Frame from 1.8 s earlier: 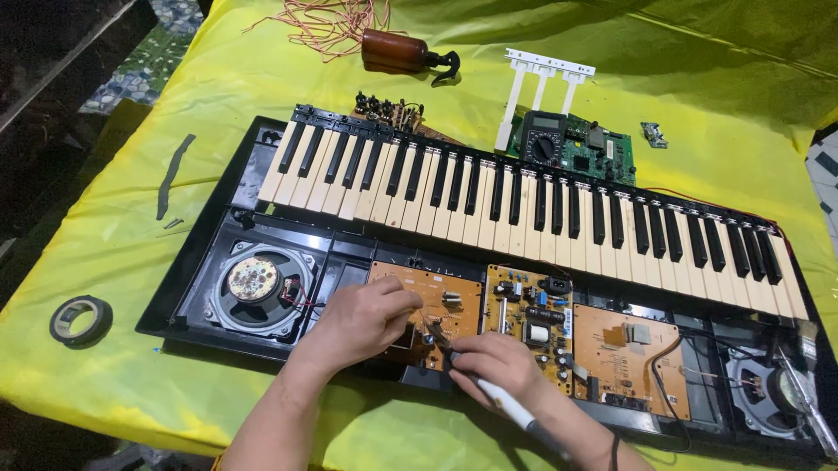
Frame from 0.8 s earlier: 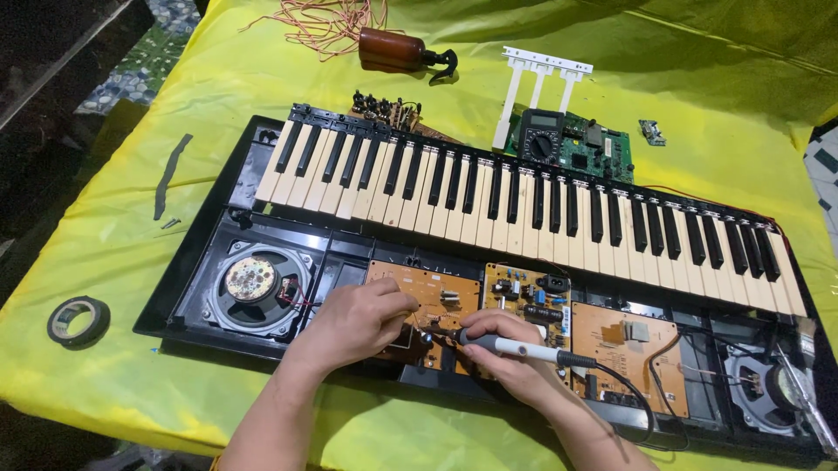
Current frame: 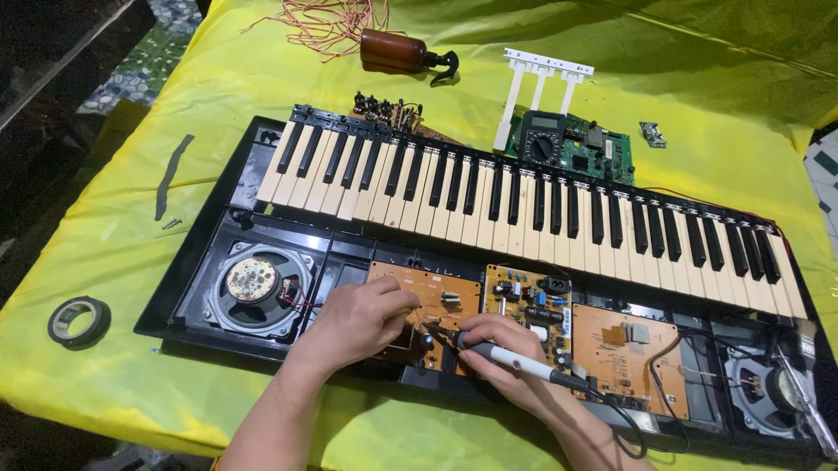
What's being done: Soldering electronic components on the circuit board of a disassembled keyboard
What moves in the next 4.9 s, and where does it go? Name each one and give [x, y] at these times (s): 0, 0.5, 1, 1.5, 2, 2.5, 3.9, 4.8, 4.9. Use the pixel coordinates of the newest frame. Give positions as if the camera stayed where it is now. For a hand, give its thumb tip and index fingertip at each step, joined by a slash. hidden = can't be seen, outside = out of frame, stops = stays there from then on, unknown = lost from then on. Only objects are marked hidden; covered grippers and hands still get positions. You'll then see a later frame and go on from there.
white and grey soldering iron: [498, 353] [514, 336] [506, 339] [514, 331] [512, 329] [511, 332] stops
left hand: [404, 308]/[415, 303] [408, 303]/[416, 291] [411, 303]/[418, 293] [405, 310]/[412, 296] [408, 311]/[416, 300] [405, 310]/[413, 298] [413, 307]/[419, 293] [421, 308]/[425, 299] [421, 309]/[425, 298]
right hand: [461, 352]/[464, 342] [478, 335]/[481, 323] [471, 338]/[471, 326] [477, 334]/[478, 316] [477, 333]/[480, 313] [475, 335]/[477, 319] stops

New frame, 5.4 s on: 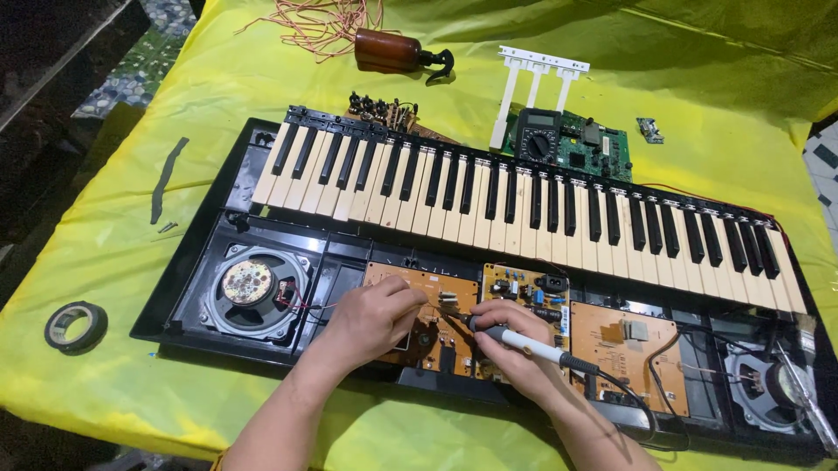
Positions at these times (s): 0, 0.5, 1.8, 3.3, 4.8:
white and grey soldering iron: [509, 336] [505, 348] [490, 384] [533, 349] [535, 350]
yellow spool of solder wire: hidden hidden [369, 270] [423, 331] [422, 335]
left hand: [418, 308]/[424, 298] [416, 306]/[418, 293] [393, 287]/[367, 250] [431, 357]/[439, 311] [431, 360]/[437, 318]
right hand: [477, 331]/[475, 326] [471, 340]/[472, 332] [450, 358]/[454, 352] [497, 332]/[498, 330] [499, 332]/[500, 332]

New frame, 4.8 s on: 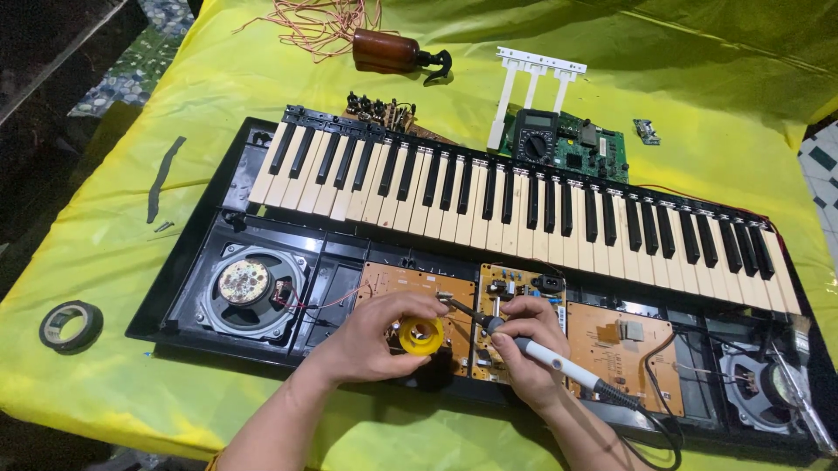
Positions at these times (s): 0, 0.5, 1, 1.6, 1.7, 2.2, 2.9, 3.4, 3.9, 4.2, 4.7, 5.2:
white and grey soldering iron: [533, 349] [535, 348] [534, 347] [532, 345] [531, 346] [536, 346] [556, 352] [538, 367] [531, 358] [530, 358] [533, 360] [561, 379]
yellow spool of solder wire: [420, 334] [421, 326] [423, 323] [423, 313] [422, 314] [415, 318] [399, 316] [412, 325] [413, 323] [414, 322] [411, 324] [411, 345]
left hand: [429, 359]/[435, 317] [425, 346]/[442, 310] [429, 353]/[436, 308] [425, 341]/[436, 291] [427, 342]/[434, 292] [423, 345]/[424, 302] [402, 334]/[407, 296] [414, 344]/[419, 306] [421, 340]/[416, 303] [423, 337]/[416, 302] [422, 336]/[414, 304] [434, 359]/[417, 326]
right hand: [498, 331]/[498, 331] [498, 330]/[498, 329] [499, 329]/[498, 330] [501, 328]/[500, 329] [500, 328]/[500, 329] [503, 327]/[503, 331] [513, 349]/[516, 335] [500, 362]/[501, 341] [502, 357]/[498, 337] [501, 356]/[497, 334] [503, 359]/[500, 339] [512, 364]/[524, 346]

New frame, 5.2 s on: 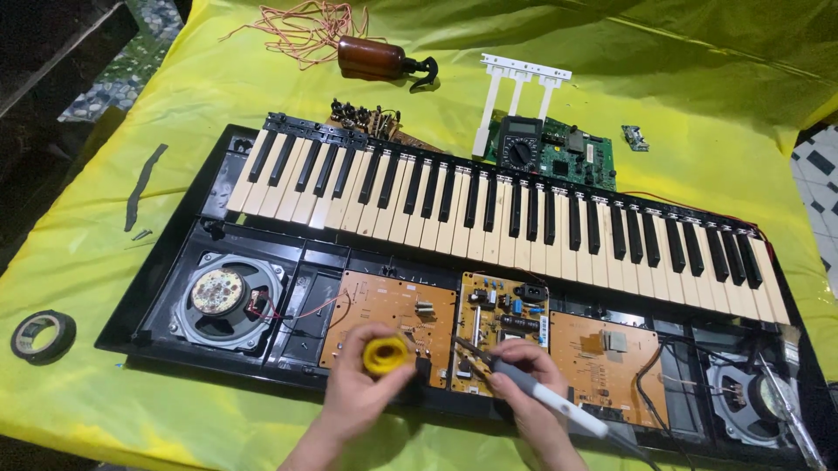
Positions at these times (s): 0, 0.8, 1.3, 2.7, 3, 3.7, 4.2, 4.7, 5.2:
white and grey soldering iron: [540, 391] [528, 418] [531, 412] [548, 410] [548, 410] [546, 406] [546, 401] [518, 385] [510, 382]
yellow spool of solder wire: [386, 356] [422, 381] [419, 380] [413, 384] [414, 387] [418, 387] [401, 367] [375, 331] [383, 334]
left hand: [409, 371]/[393, 337] [446, 407]/[436, 360] [445, 407]/[434, 360] [424, 410]/[430, 346] [425, 412]/[430, 357] [436, 420]/[430, 362] [423, 392]/[412, 346] [393, 347]/[383, 315] [400, 353]/[391, 323]
right hand: [490, 376]/[502, 357] [476, 402]/[481, 387] [480, 390]/[483, 386] [501, 385]/[501, 385] [501, 385]/[500, 384] [497, 378]/[498, 379] [497, 378]/[498, 374] [479, 387]/[482, 357] [476, 382]/[477, 351]

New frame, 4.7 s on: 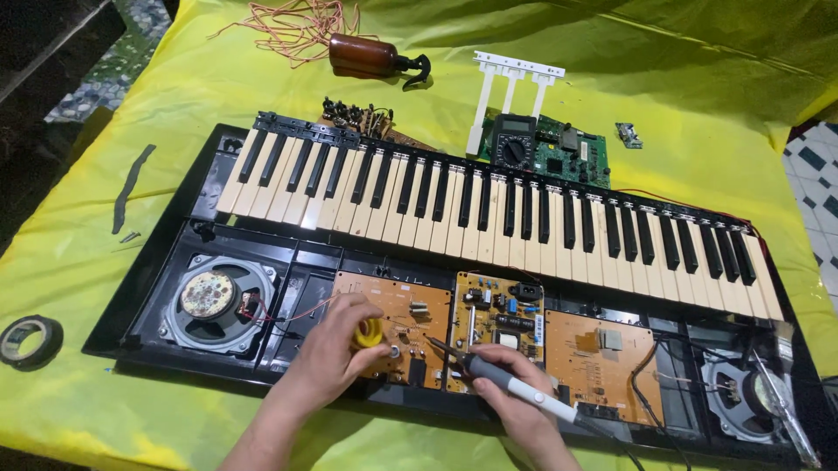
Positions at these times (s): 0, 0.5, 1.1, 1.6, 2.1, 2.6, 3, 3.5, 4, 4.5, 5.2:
white and grey soldering iron: [513, 385] [506, 382] [504, 382] [506, 384] [506, 384] [509, 386] [508, 387] [510, 388] [506, 388] [507, 388] [538, 408]
yellow spool of solder wire: [369, 332] [377, 335] [380, 339] [383, 351] [385, 352] [385, 353] [385, 354] [384, 357] [384, 359] [385, 366] [426, 394]
left hand: [388, 348]/[377, 315] [395, 354]/[385, 324] [396, 356]/[388, 321] [397, 362]/[393, 331] [398, 364]/[394, 332] [399, 365]/[398, 331] [397, 364]/[404, 330] [397, 368]/[402, 332] [396, 365]/[405, 334] [394, 370]/[408, 340] [450, 415]/[431, 377]
right hand: [474, 387]/[478, 357] [472, 382]/[472, 351] [470, 383]/[470, 350] [474, 383]/[472, 362] [474, 384]/[470, 364] [475, 385]/[475, 367] [475, 384]/[474, 369] [476, 387]/[474, 372] [473, 387]/[470, 369] [473, 388]/[470, 370] [486, 396]/[490, 381]

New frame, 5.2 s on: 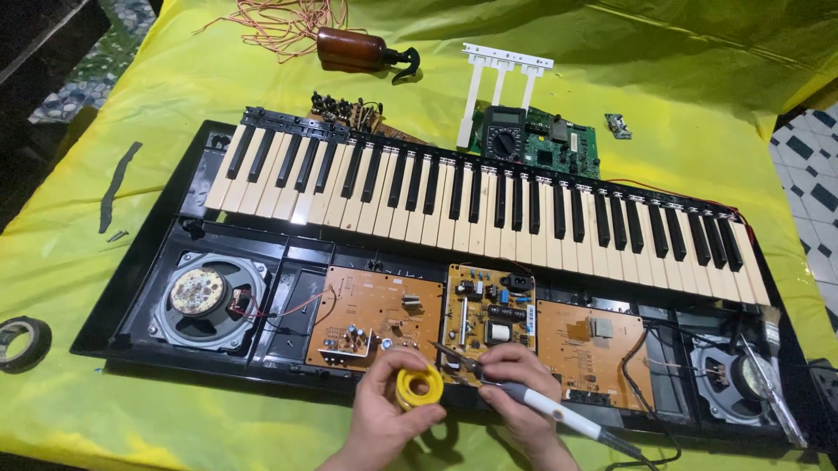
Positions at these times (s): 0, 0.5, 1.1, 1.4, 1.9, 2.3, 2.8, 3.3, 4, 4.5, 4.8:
white and grey soldering iron: [530, 396] [534, 411] [538, 391] [532, 406] [526, 415] [525, 416] [529, 410] [514, 412] [526, 382] [523, 399] [533, 402]
yellow spool of solder wire: [419, 386] [423, 382] [417, 376] [419, 380] [423, 382] [420, 389] [425, 399] [416, 400] [366, 337] [422, 369] [440, 380]
left hand: [444, 406]/[424, 369] [440, 393]/[418, 374] [430, 406]/[422, 370] [435, 405]/[422, 358] [448, 406]/[430, 380] [443, 412]/[427, 373] [452, 426]/[450, 387] [440, 427]/[428, 377] [384, 354]/[385, 313] [448, 393]/[428, 357] [461, 396]/[447, 368]
right hand: [479, 387]/[483, 371] [487, 390]/[493, 390] [491, 375]/[495, 374] [484, 386]/[490, 389] [481, 391]/[485, 393] [477, 393]/[482, 397] [480, 386]/[486, 390] [474, 396]/[477, 398] [478, 373]/[485, 359] [474, 381]/[482, 358] [493, 376]/[498, 374]

